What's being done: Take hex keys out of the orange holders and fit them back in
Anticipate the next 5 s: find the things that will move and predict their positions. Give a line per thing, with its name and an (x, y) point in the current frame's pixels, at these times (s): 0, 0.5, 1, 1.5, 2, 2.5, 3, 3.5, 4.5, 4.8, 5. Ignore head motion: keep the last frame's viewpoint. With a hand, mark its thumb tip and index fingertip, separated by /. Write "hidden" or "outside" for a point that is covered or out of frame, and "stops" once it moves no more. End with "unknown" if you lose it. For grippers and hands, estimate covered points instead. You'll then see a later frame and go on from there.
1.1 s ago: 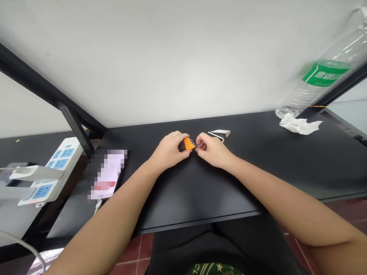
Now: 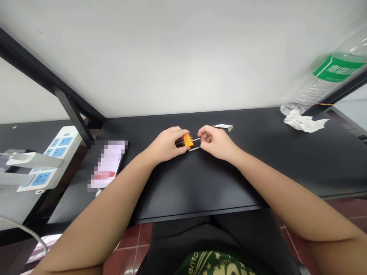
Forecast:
orange hex key holder: (188, 141) (187, 139) (190, 140) (185, 136) (187, 137) (188, 139) (191, 140) (192, 141) (195, 143) (188, 139) (187, 137)
long silver hex key: (196, 140) (198, 146) (198, 150) stops
medium silver hex key: hidden hidden (197, 137) (202, 136) (198, 146) (199, 148) stops
slim silver hex key: hidden hidden hidden hidden hidden (197, 135) (200, 147) stops
small silver hex key: hidden hidden hidden hidden hidden hidden hidden (199, 135) (200, 144) stops
left hand: (189, 148)/(191, 136) (187, 146)/(190, 133) (191, 146)/(194, 133) (186, 143)/(188, 130) (188, 143)/(189, 130) (188, 145)/(191, 132) (192, 146)/(194, 131) (192, 147)/(195, 134) (196, 150)/(199, 138) (189, 145)/(192, 132) (190, 143)/(190, 129)
right hand: (204, 144)/(200, 139) (205, 148)/(204, 148) (203, 142)/(202, 139) (212, 140)/(206, 136) (206, 148)/(203, 149) (206, 137)/(204, 138) (203, 142)/(202, 142) (209, 140)/(204, 136) (204, 142)/(200, 138) (212, 140)/(208, 139) (208, 146)/(210, 147)

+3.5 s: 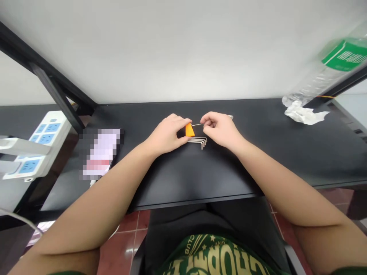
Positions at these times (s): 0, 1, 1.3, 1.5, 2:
small silver hex key: (197, 125) (198, 133) (199, 136) (199, 136) hidden
right hand: (207, 129)/(202, 125) (202, 131)/(198, 127) (211, 130)/(206, 129) (206, 136)/(208, 137) (200, 131)/(199, 129)

